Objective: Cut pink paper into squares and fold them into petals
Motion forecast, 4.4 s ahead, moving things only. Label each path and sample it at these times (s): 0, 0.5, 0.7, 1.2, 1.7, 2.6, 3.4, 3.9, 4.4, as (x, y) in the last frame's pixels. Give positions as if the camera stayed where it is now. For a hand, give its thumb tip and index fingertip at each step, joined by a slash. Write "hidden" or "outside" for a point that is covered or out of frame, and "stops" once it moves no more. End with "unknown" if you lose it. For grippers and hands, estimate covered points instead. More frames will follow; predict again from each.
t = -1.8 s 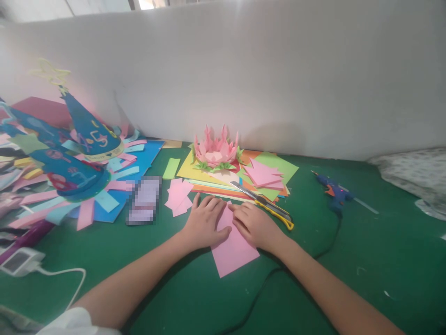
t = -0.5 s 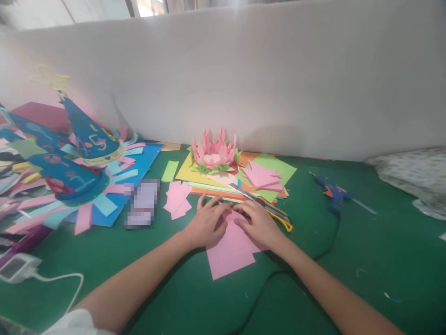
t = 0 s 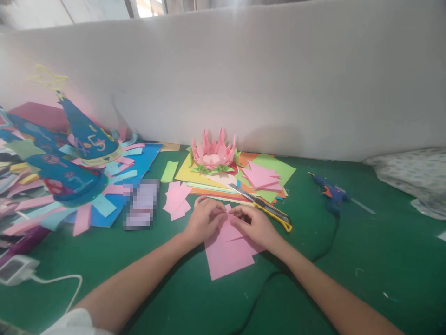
pink paper folded into a triangle: (236, 229) (234, 231) (232, 226) (234, 230) (229, 223) (234, 229) (227, 229) stops
left hand: (224, 213)/(226, 213) (221, 216)/(223, 218) (212, 207)/(213, 209) (224, 216)/(226, 219) (207, 203)/(207, 207) (212, 204)/(219, 205) (220, 215)/(228, 212) (222, 222)/(230, 220) (222, 224)/(229, 227)
right hand: (233, 218)/(231, 216) (233, 220)/(233, 226) (237, 218)/(237, 223) (235, 218)/(235, 225) (245, 214)/(247, 218) (241, 220)/(237, 222) (239, 230)/(231, 232) (237, 236)/(230, 234) (238, 230)/(237, 235)

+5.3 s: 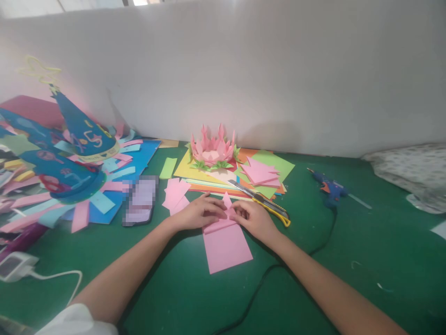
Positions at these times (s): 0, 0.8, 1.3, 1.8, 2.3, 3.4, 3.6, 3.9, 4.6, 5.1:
left hand: (218, 219)/(226, 219) (222, 219)/(227, 221) (221, 218)/(227, 221) (219, 222)/(229, 219) (216, 223)/(228, 221) (216, 223)/(229, 221) (216, 223)/(229, 221) (219, 227)/(230, 218) stops
right hand: (230, 215)/(232, 212) (240, 224)/(223, 223) (236, 228)/(221, 226) (236, 228)/(221, 226) (231, 232)/(218, 230) (235, 224)/(226, 230) (248, 216)/(239, 226) (243, 220)/(229, 221) (233, 230)/(223, 228) (256, 215)/(249, 225)

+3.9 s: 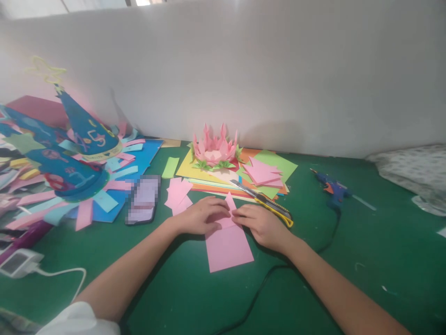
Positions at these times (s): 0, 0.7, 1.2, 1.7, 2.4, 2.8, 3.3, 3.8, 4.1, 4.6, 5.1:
yellow utility knife: (269, 203) (269, 203) (269, 203) (264, 200) (265, 206) (264, 205) (264, 205) (264, 205) (264, 205) (266, 208) (264, 212)
left hand: (221, 226)/(232, 218) (221, 226)/(232, 218) (221, 228)/(233, 218) (224, 232)/(234, 210) (222, 222)/(231, 211) (222, 214)/(233, 211) (222, 215)/(232, 212) (222, 215)/(232, 212) (222, 215)/(232, 212) (222, 215)/(232, 212) (217, 212)/(232, 212)
right hand: (245, 220)/(231, 221) (235, 230)/(225, 227) (258, 215)/(251, 225) (259, 201)/(253, 192) (258, 209)/(239, 208) (256, 210)/(240, 211) (258, 209)/(242, 211) (258, 209)/(243, 211) (260, 209)/(243, 211) (260, 211)/(244, 212) (256, 213)/(241, 214)

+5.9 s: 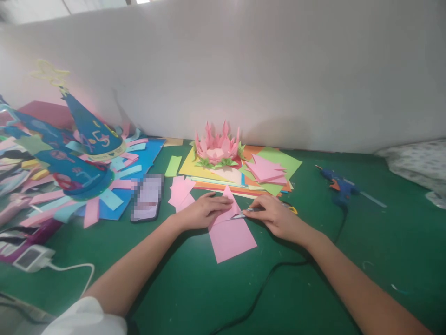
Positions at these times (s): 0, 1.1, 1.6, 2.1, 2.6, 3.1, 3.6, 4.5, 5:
yellow utility knife: (265, 212) (258, 215) (254, 218) (252, 218) (253, 218) (253, 220) (249, 223) (261, 213) (261, 213)
small pink paper strip: hidden hidden hidden hidden hidden hidden hidden (217, 197) (197, 188)
left hand: (222, 211)/(236, 209) (223, 211)/(236, 209) (223, 211)/(236, 209) (222, 211)/(236, 209) (215, 221)/(230, 216) (211, 223)/(231, 216) (208, 219)/(230, 216) (214, 208)/(226, 195) (190, 188)/(198, 186)
right hand: (258, 214)/(240, 214) (254, 218)/(236, 218) (250, 220)/(235, 221) (249, 221)/(233, 221) (249, 221)/(234, 221) (250, 222)/(234, 223) (249, 224)/(232, 226) (243, 216)/(232, 208) (243, 214)/(232, 205)

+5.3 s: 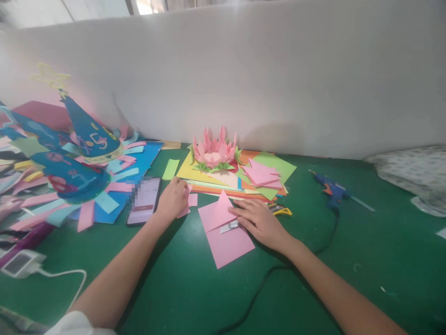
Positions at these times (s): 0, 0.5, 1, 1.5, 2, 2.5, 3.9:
yellow utility knife: (256, 218) (256, 218) (256, 218) (255, 217) (265, 203) (269, 204) (269, 204)
pink paper folded into a triangle: (222, 212) (222, 212) (264, 169) stops
rectangular pink paper sheet: (227, 240) (227, 240) (227, 235) (227, 232) (227, 232) (227, 234) (228, 216)
small pink paper strip: (191, 199) (186, 196) (180, 193) stops
left hand: (185, 190)/(187, 189) (204, 197)/(207, 195) (222, 217)/(217, 203) (220, 213)/(218, 202) (223, 218)/(221, 199) (227, 231)/(226, 196) (218, 205)/(221, 199)
right hand: (238, 218)/(228, 209) (240, 216)/(229, 212) (266, 192)/(268, 174) (252, 220)/(240, 212) (250, 205)/(246, 195) (235, 219)/(230, 197) (249, 203)/(255, 183)

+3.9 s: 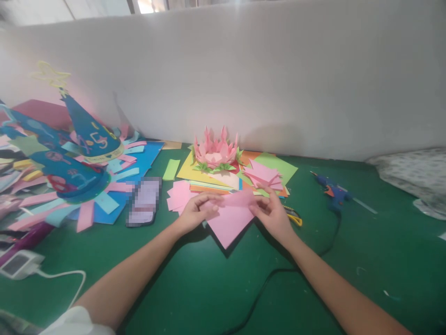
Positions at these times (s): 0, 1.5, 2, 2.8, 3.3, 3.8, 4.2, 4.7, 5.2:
rectangular pink paper sheet: (229, 218) (243, 224) (238, 232) (234, 231) stops
left hand: (220, 206)/(222, 200) (228, 223)/(230, 221) (227, 225)/(226, 217) (225, 220)/(220, 216) (218, 215)/(220, 217) (222, 220)/(219, 216) (222, 219)/(222, 214) (223, 219)/(223, 214) (223, 219)/(223, 207)
right hand: (251, 205)/(257, 185) (248, 208)/(248, 191) (238, 220)/(231, 220) (235, 230)/(228, 229) (237, 233)/(227, 232) stops

